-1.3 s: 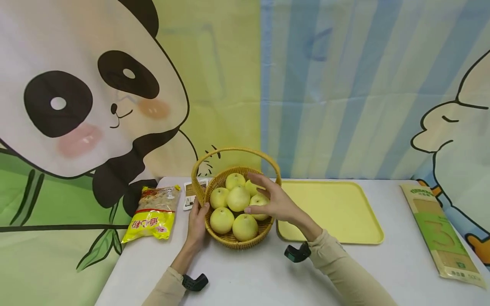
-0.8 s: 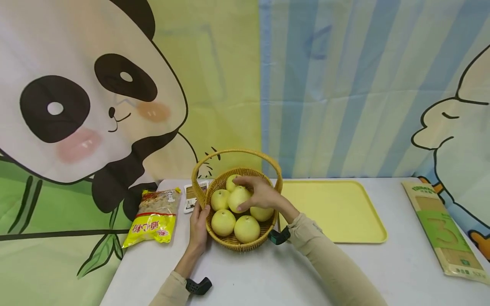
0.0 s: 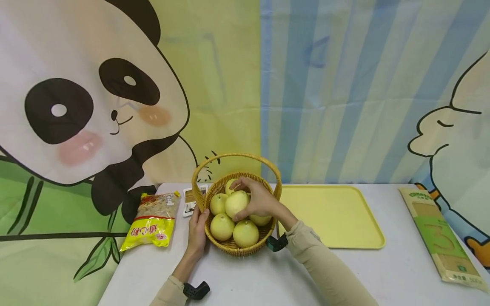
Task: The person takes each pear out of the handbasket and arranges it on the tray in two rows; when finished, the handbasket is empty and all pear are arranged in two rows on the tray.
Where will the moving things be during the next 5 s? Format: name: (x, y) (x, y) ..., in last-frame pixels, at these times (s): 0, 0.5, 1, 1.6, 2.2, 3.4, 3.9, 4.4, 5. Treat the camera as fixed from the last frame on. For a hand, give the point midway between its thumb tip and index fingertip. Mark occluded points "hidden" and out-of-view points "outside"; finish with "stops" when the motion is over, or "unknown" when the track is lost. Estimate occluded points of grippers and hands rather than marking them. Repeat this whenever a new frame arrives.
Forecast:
yellow pear: (237, 205) (252, 209) (283, 205) (300, 187) (292, 192) (290, 189) stops
right hand: (230, 205) (244, 209) (280, 205) (296, 183) (287, 189) (295, 173) (262, 201) (230, 220) (229, 229)

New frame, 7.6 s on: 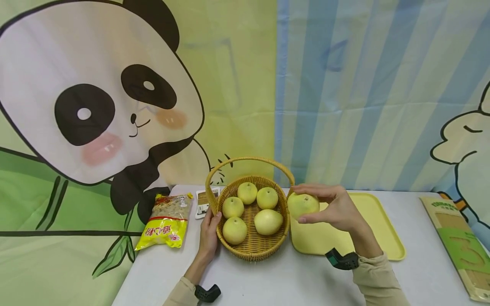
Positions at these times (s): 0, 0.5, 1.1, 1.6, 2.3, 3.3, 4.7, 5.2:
yellow pear: (303, 207) (329, 189) (331, 190) (327, 194) stops
yellow pear: (268, 222) (268, 222) (268, 222) (268, 222) (268, 222) (268, 222) (260, 228) (260, 232)
right hand: (297, 207) (324, 186) (326, 184) (323, 188) (323, 189) (309, 185) (248, 223) (253, 232)

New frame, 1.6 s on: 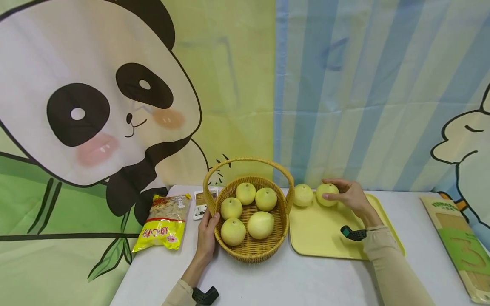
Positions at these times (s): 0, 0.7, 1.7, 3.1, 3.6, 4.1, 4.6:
yellow pear: (260, 225) (260, 225) (260, 225) (259, 230) (259, 233) (258, 226) (281, 225)
right hand: (322, 189) (323, 189) (308, 186) (247, 225) (252, 234) (251, 225) (271, 223)

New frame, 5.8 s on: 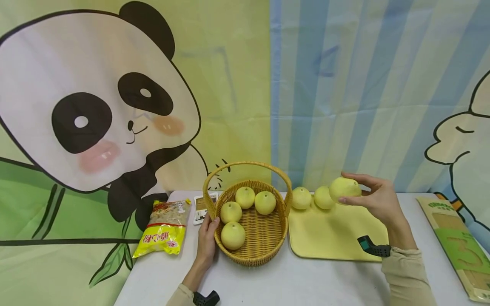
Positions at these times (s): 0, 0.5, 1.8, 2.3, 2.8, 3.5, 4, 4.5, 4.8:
yellow pear: (345, 190) (354, 194) (349, 198) stops
right hand: (343, 187) (352, 188) (350, 177) (288, 205) (245, 209) (232, 214) (229, 222) (229, 231) (228, 241)

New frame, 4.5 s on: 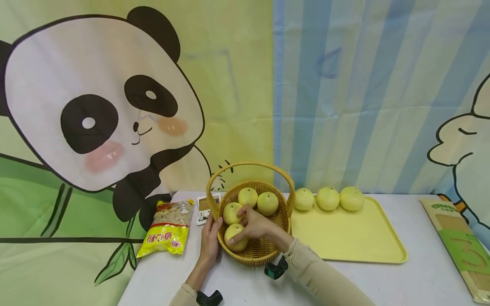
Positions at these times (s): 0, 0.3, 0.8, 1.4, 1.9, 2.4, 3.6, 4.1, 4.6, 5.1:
yellow pear: (236, 237) (239, 241) (241, 242) (260, 231) (287, 218) (326, 197) (377, 199) (373, 199) stops
right hand: (232, 231) (231, 241) (231, 242) (250, 229) (281, 214) (323, 191) (381, 188) (375, 188) (378, 186) (340, 177)

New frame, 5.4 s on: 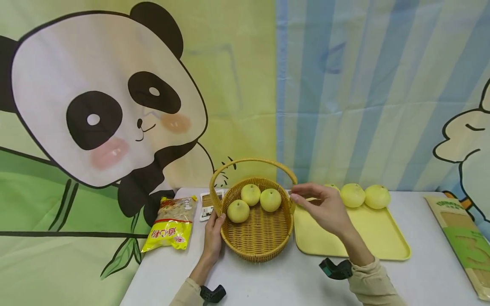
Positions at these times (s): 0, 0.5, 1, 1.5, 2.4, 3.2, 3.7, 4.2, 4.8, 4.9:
yellow pear: (238, 211) (238, 211) (238, 211) (237, 217) (238, 219) (248, 214) (278, 212) (302, 209) (312, 211) (310, 212)
right hand: (292, 195) (243, 199) (231, 201) (230, 214) (229, 223) (237, 215) (269, 211) (298, 206) (308, 206) (307, 208)

